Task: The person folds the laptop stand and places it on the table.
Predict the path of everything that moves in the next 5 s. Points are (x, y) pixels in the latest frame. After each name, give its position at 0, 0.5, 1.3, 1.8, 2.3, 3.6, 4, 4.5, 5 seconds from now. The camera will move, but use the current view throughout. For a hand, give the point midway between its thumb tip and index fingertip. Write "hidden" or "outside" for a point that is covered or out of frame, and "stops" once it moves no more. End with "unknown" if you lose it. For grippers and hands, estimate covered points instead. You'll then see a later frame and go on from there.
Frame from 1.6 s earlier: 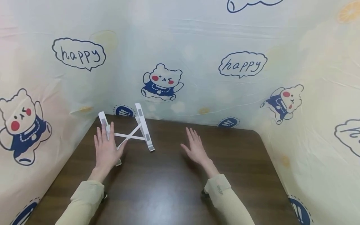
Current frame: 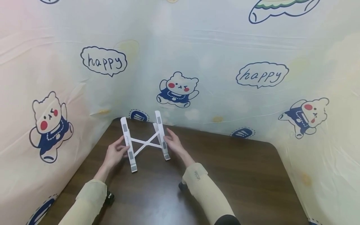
white folding laptop stand: (146, 143) (152, 147) (158, 151) (163, 153) (168, 155) (180, 156) (183, 154) stops
left hand: (121, 141) (127, 143) (134, 145) (140, 146) (145, 147) (158, 147) (161, 146) stops
right hand: (160, 133) (163, 139) (170, 146) (176, 149) (181, 152) (194, 153) (198, 152) stops

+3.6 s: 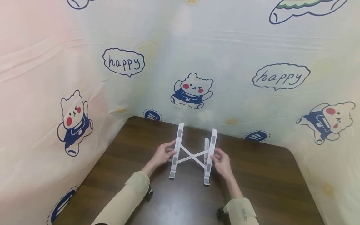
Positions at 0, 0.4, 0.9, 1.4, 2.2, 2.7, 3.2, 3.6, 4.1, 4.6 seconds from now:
white folding laptop stand: (192, 156) (195, 155) (197, 154) (197, 154) (200, 152) (200, 151) (201, 150) (202, 149) (205, 149) (207, 149)
left hand: (171, 147) (174, 145) (175, 144) (176, 144) (180, 145) (181, 145) (183, 144) (185, 144) (190, 145) (194, 147)

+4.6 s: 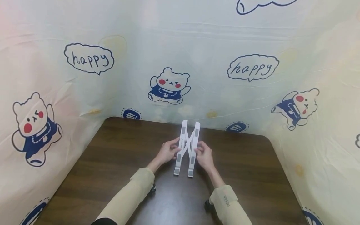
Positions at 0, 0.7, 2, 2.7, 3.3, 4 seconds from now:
left hand: (175, 143) (178, 144) (184, 144) (181, 148) (180, 158) (181, 160)
right hand: (190, 147) (189, 147) (190, 146) (197, 138) (195, 127) (196, 129)

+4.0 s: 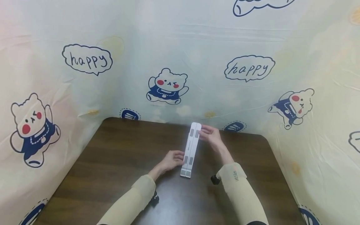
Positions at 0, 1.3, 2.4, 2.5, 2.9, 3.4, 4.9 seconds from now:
left hand: (179, 159) (177, 155) (166, 157) (167, 158) (167, 159) (164, 157) (160, 145)
right hand: (194, 129) (200, 133) (200, 128) (200, 128) (200, 129) (201, 132) (199, 136)

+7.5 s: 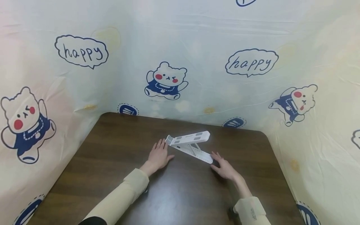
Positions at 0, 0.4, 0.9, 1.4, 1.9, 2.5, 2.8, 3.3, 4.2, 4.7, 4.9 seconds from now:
white folding laptop stand: (190, 145) (190, 147) (189, 147) (190, 147) (189, 147) (189, 148) (189, 148) (188, 148) (189, 150) stops
left hand: (164, 149) (167, 148) (169, 146) (169, 144) (177, 153) (178, 153) (178, 153) (178, 152) (179, 154) stops
right hand: (204, 160) (205, 163) (204, 167) (203, 168) (201, 167) (198, 169) unknown

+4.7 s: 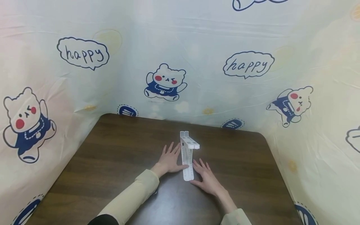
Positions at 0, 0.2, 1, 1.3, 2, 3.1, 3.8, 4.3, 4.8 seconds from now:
left hand: (179, 156) (179, 156) (178, 157) (179, 156) (178, 155) (183, 140) (184, 134) (184, 128) (185, 124)
right hand: (185, 172) (184, 172) (181, 170) (181, 167) (181, 166) (186, 142) (187, 134) (188, 129) (188, 125)

